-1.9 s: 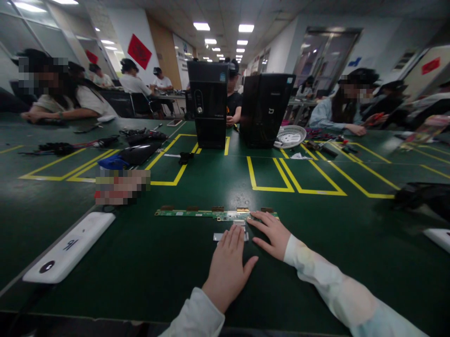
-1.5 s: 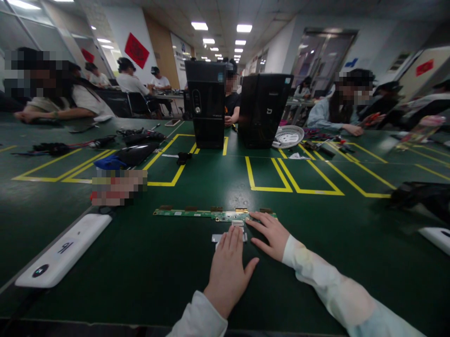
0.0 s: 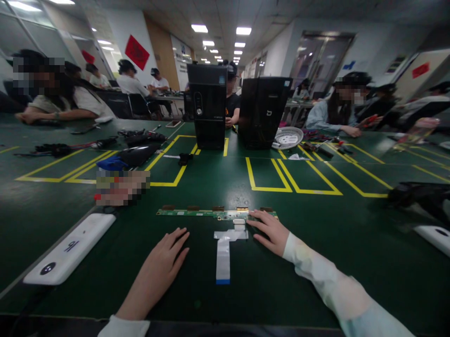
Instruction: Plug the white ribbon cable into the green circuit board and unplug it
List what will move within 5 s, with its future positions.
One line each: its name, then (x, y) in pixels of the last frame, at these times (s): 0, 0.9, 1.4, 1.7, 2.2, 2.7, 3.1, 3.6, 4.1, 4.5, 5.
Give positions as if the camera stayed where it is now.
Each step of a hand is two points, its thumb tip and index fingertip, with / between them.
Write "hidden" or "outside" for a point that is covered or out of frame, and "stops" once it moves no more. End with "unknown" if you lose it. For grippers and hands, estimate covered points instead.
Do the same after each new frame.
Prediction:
white ribbon cable: (224, 243) (247, 250) (339, 260) (346, 242) (356, 219) (356, 225) (340, 223) (231, 230) (188, 259) stops
long green circuit board: (217, 213) (233, 219) (341, 238) (355, 228) (370, 215) (371, 216) (374, 219) (374, 219) (374, 219) (374, 219) (374, 215)
left hand: (187, 249)/(191, 232) (187, 248)/(190, 230) (188, 249)/(190, 230) (188, 249)/(190, 230) (187, 248)/(190, 230) (187, 248)/(190, 231) (187, 248)/(190, 230) (183, 244)/(185, 230) (172, 239)/(174, 229) (174, 240)/(173, 229) (176, 241)/(173, 229)
right hand: (256, 234)/(247, 223) (268, 251)/(259, 232) (369, 282)/(360, 256) unknown

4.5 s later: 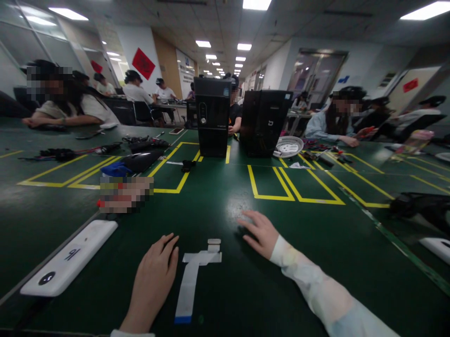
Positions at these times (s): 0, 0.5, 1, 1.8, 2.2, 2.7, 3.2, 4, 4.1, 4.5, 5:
white ribbon cable: (193, 268) (193, 268) (193, 268) (193, 268) (193, 268) (193, 268) (193, 268) (199, 258) (204, 256) (224, 246) (226, 247)
long green circuit board: (380, 227) (378, 226) (368, 230) (307, 225) (251, 215) (228, 221) (220, 221) stops
left hand: (176, 249)/(175, 238) (178, 251)/(176, 237) (178, 251)/(175, 237) (180, 252)/(175, 237) (179, 252)/(175, 237) (180, 251)/(176, 236) (180, 251)/(176, 237) (217, 265)/(222, 246) (227, 269)/(231, 249) (251, 261)/(247, 240) (253, 259)/(247, 238)
right hand: (246, 235)/(238, 221) (365, 223)/(382, 228) (363, 237)/(371, 234) (315, 245)/(308, 229) (253, 234)/(251, 218) (225, 246)/(226, 225) (265, 235)/(258, 223) (254, 244)/(247, 226) stops

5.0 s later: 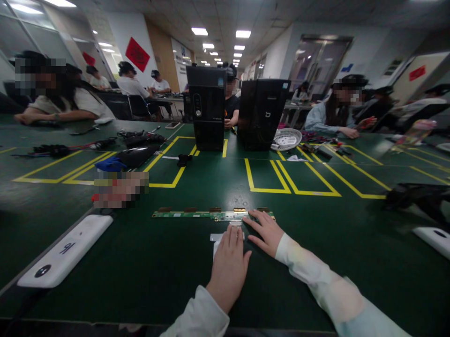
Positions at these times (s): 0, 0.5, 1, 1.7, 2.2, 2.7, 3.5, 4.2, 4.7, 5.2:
white ribbon cable: (220, 239) (220, 238) (219, 238) (219, 237) (219, 237) (226, 240) (226, 240) (239, 250) (316, 246) (337, 224)
long green circuit board: (213, 215) (213, 215) (214, 214) (213, 214) (214, 214) (215, 213) (213, 213) (236, 219) (335, 235) (366, 230)
left hand: (247, 250)/(242, 230) (247, 249)/(241, 229) (248, 249)/(241, 230) (247, 247)/(242, 229) (248, 245)/(242, 228) (230, 234)/(228, 216) (180, 243)/(181, 227) (179, 243)/(180, 227) unknown
right hand: (249, 236)/(243, 219) (249, 237)/(243, 219) (250, 238)/(243, 220) (250, 239)/(243, 220) (250, 239)/(243, 219) (248, 239)/(243, 218) (246, 240)/(237, 225) (266, 260)/(256, 234) (346, 269)/(341, 248) (360, 240)/(365, 234)

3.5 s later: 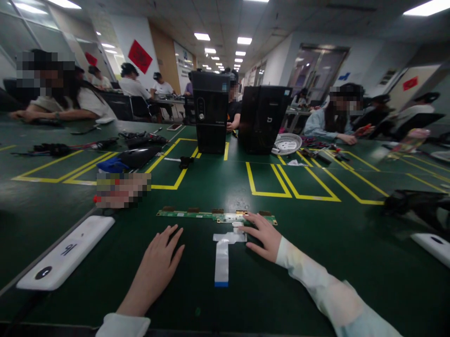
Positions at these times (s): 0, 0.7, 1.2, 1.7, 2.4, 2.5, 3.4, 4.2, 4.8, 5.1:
white ribbon cable: (223, 246) (244, 253) (317, 251) (338, 229) (348, 228) (350, 232) (275, 203) (204, 262) stops
long green circuit board: (217, 216) (240, 222) (337, 239) (367, 235) (371, 224) stops
right hand: (248, 244)/(239, 228) (268, 264)/(258, 238) (346, 274)/(342, 253) (360, 245)/(365, 239) (363, 233)/(372, 236) (363, 234)/(372, 238) (287, 209)/(286, 202) (225, 265)/(219, 241) (230, 259)/(223, 234) (287, 210)/(287, 200)

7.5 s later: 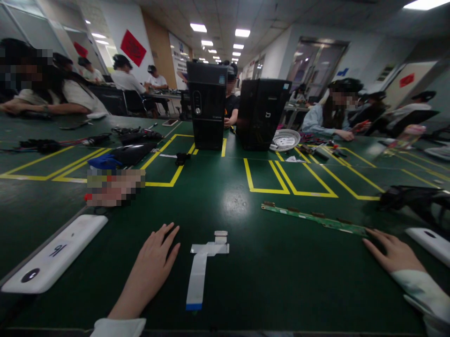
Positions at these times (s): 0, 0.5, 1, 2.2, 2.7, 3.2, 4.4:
white ribbon cable: (200, 259) (200, 259) (200, 259) (200, 259) (217, 247) (218, 239) (219, 238)
long green circuit board: (316, 219) (247, 215) (208, 216) (210, 214) (212, 216) stops
left hand: (177, 245)/(177, 228) (177, 245)/(177, 227) (178, 245)/(177, 227) (179, 244)/(179, 227) (222, 264)/(225, 240) (239, 261)/(239, 236) (244, 258)/(241, 232)
right hand: (366, 241)/(365, 230) (292, 235)/(290, 221) (256, 228)/(254, 215) (249, 230)/(242, 217) (249, 234)/(242, 220) stops

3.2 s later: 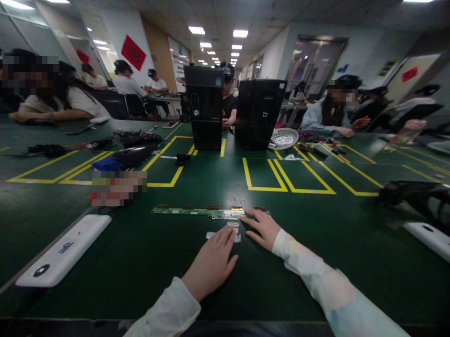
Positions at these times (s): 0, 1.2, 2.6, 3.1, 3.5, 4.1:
left hand: (237, 256)/(237, 232) (242, 253)/(239, 229) (246, 249)/(236, 225) (247, 246)/(236, 224) (242, 239)/(239, 218) (172, 248)/(166, 232)

